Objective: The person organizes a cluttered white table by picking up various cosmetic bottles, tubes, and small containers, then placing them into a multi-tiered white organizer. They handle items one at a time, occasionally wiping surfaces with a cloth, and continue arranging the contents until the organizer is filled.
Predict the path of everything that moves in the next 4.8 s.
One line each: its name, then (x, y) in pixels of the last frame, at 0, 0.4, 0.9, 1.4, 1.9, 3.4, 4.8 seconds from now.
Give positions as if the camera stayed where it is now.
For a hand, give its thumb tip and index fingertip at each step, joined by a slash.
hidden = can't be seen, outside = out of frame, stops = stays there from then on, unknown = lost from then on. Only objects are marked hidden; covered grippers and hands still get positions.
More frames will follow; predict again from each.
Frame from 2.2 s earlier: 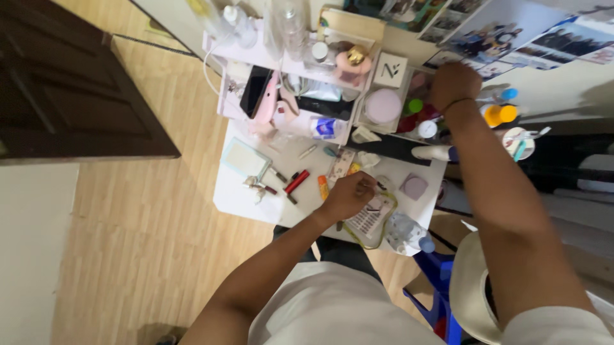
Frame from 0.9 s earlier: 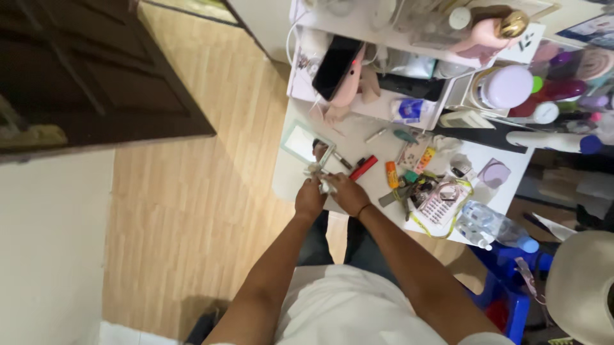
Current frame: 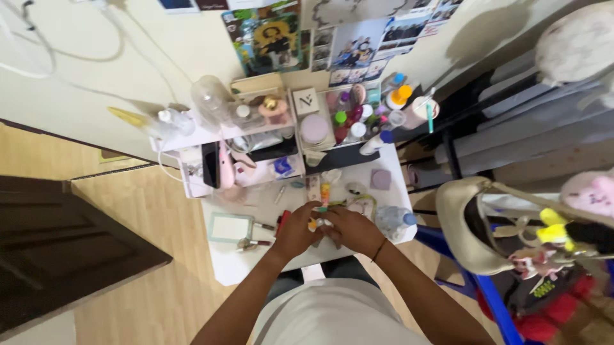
small white dropper bottle: (324, 222) (359, 208) (365, 202) (368, 198) (374, 195) (349, 120) (350, 114)
small white bottle with blue label: (316, 223) (355, 208) (361, 203) (365, 200) (366, 196) (346, 109) (336, 116)
left hand: (324, 231)/(321, 204) (366, 212)/(363, 189) (375, 207)/(368, 180) (375, 211)/(370, 197) (375, 207)/(372, 192) (349, 203)/(343, 190) (344, 122)/(335, 112)
right hand: (325, 231)/(318, 214) (370, 209)/(365, 199) (373, 206)/(368, 195) (376, 198)/(372, 190) (381, 196)/(370, 186) (351, 110)/(355, 104) (348, 112)/(347, 102)

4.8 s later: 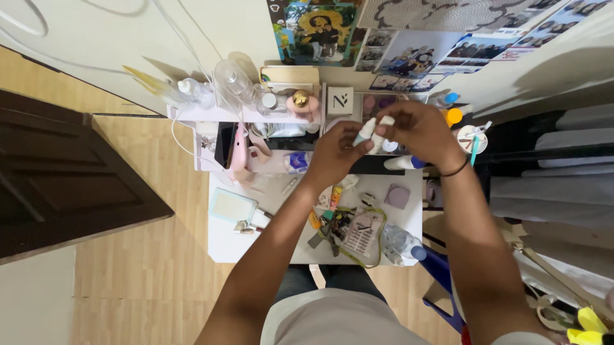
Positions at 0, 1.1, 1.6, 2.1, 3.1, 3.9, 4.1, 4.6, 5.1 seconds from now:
small white dropper bottle: (381, 132) (360, 93) stops
small white bottle with blue label: (365, 132) (337, 164) (377, 141) (370, 128) (358, 107) stops
left hand: (371, 143)/(364, 127) (342, 175)/(335, 161) (378, 167)/(365, 144) (336, 208)/(333, 200) (259, 215)/(257, 209) (261, 250)/(262, 239) (273, 241)/(275, 233) (317, 219)/(315, 212) (320, 209)/(319, 202)
right hand: (379, 132)/(380, 119) (380, 103)/(381, 88) (380, 147)/(386, 132) (361, 114)/(366, 112) (394, 210)/(391, 201) (421, 243)/(423, 236) (402, 212)/(404, 210) (381, 179)/(412, 184) (387, 194)/(407, 195)

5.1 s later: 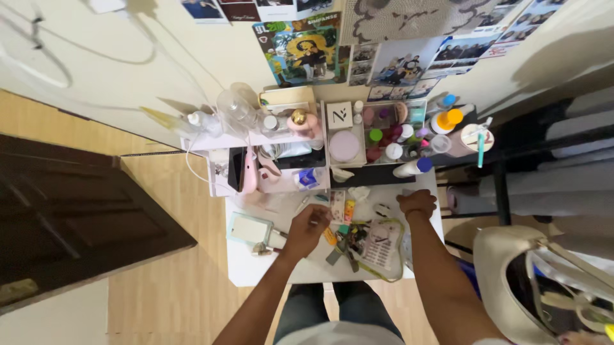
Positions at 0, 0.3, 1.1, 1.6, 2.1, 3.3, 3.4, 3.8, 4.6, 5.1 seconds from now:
square lilac compact: (397, 201) (392, 200) (355, 129) (340, 110) (333, 121) stops
left hand: (327, 220)/(326, 213) (353, 213)/(355, 208) (322, 157)/(321, 153) (316, 148)/(317, 145) (305, 162)/(307, 158) (201, 292)/(205, 284) (191, 301)/(195, 293) (177, 307)/(181, 300) (251, 263)/(249, 254) (255, 259)/(255, 256)
right hand: (396, 199)/(417, 199) (381, 211)/(405, 199) (363, 131)/(367, 131) (346, 112)/(354, 114) (358, 116)/(361, 115) (302, 285)/(302, 277) (295, 296)/(294, 286) (281, 304)/(280, 294) (280, 258)/(282, 250) (272, 254)/(274, 251)

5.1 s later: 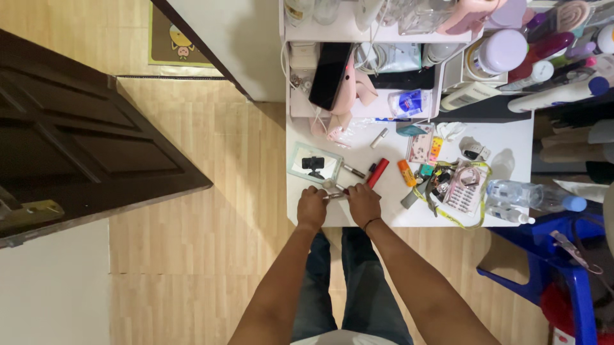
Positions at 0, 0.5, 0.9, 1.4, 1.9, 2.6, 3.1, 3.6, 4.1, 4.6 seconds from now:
dark red lip gloss with silver cap: (342, 189) (360, 206) (344, 209) (359, 177) (331, 143) (295, 127) (291, 127) (289, 131) (288, 144) (287, 152)
pinkish brown lip gloss with silver cap: (333, 196) (327, 232) (337, 212) (351, 178) (323, 143) (288, 127) (284, 127) (283, 132) (281, 145) (281, 153)
black smartphone with white cable: (330, 75) (330, 75) (330, 75) (330, 75) (330, 75) (328, 80) (326, 79) (337, 96) (320, 167) (311, 144)
left hand: (326, 202)/(326, 198) (328, 239)/(326, 229) (337, 217)/(334, 195) (363, 181)/(348, 159) (331, 149)/(320, 132) (292, 125)/(285, 118) (287, 127)/(281, 119) (287, 130)/(283, 123) (287, 146)/(286, 136) (287, 150)/(282, 145)
right hand: (348, 197)/(349, 193) (359, 221)/(355, 215) (355, 229)/(346, 219) (365, 195)/(356, 185) (336, 157)/(328, 157) (329, 89)/(354, 80) (323, 82)/(337, 90) (346, 105)/(348, 113) (332, 173)/(332, 178) (322, 143)/(324, 145)

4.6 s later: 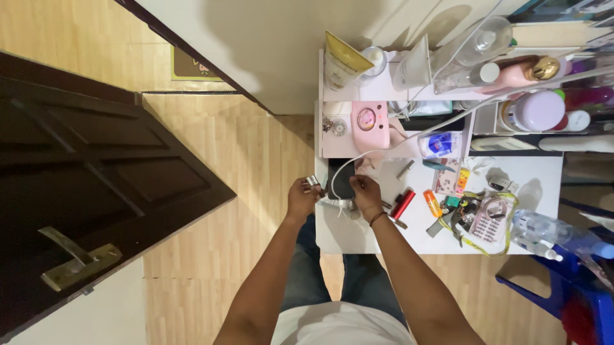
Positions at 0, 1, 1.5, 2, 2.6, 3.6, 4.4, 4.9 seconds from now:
dark red lip gloss with silver cap: (317, 185) (317, 176) (317, 170) (322, 180) (366, 172) (361, 165) (381, 170) (410, 180)
pinkish brown lip gloss with silver cap: (311, 186) (313, 178) (311, 172) (317, 181) (360, 172) (355, 165) (374, 171) (404, 181)
black smartphone with white cable: (341, 179) (336, 174) (334, 169) (330, 165) stops
small clear glass bottle: (339, 127) (339, 127) (339, 127) (339, 127) (339, 127) (324, 130) (339, 153) (380, 116)
left hand: (318, 186)/(313, 180) (320, 179)/(314, 172) (320, 173)/(313, 167) (326, 185)/(319, 177) (312, 149)/(310, 143) (330, 139)/(321, 119) (348, 165)/(336, 145) (397, 127)/(378, 112)
right hand: (352, 179)/(353, 179) (351, 167)/(350, 171) (343, 168)/(347, 166) (338, 191)/(340, 183) (360, 183)/(354, 187) (357, 176)/(353, 180) (378, 183)/(374, 183) (410, 195)/(405, 194)

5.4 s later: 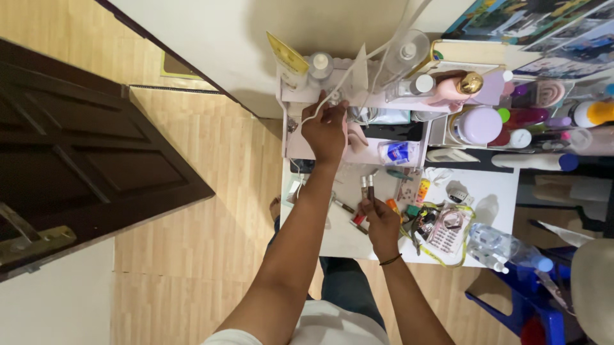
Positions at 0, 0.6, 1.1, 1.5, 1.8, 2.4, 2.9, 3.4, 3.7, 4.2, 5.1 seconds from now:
dark red lip gloss with silver cap: (371, 188) (362, 177) (305, 148) (296, 136) stops
pinkish brown lip gloss with silver cap: (365, 189) (356, 177) (299, 149) (290, 136) stops
slim makeup tube with black cap: hidden hidden hidden hidden hidden hidden (343, 205) (348, 211) (348, 206) (347, 196) (296, 156)
short black lipstick: (358, 204) (358, 204) (358, 204) (358, 204) (358, 204) (358, 204) (358, 204) (361, 203) (364, 203) (367, 201) (308, 147)
left hand: (344, 106)/(328, 94) (332, 117)/(326, 114) (262, 142)/(259, 139) (287, 136)/(277, 131) (286, 136)/(276, 131) (290, 134)/(277, 128) (272, 162)/(266, 161) (356, 221)/(352, 223) (361, 210)/(351, 215) (351, 203)/(348, 204) (287, 165)/(288, 163)
right hand: (366, 201)/(361, 201) (357, 191)/(353, 191) (298, 157)/(297, 164) (294, 147)/(292, 151) (291, 147)/(292, 152) (290, 148)/(293, 145) (368, 216)/(372, 210) (366, 188)/(374, 197) (362, 205)/(371, 208) (360, 200)/(362, 196) (306, 158)/(309, 149)

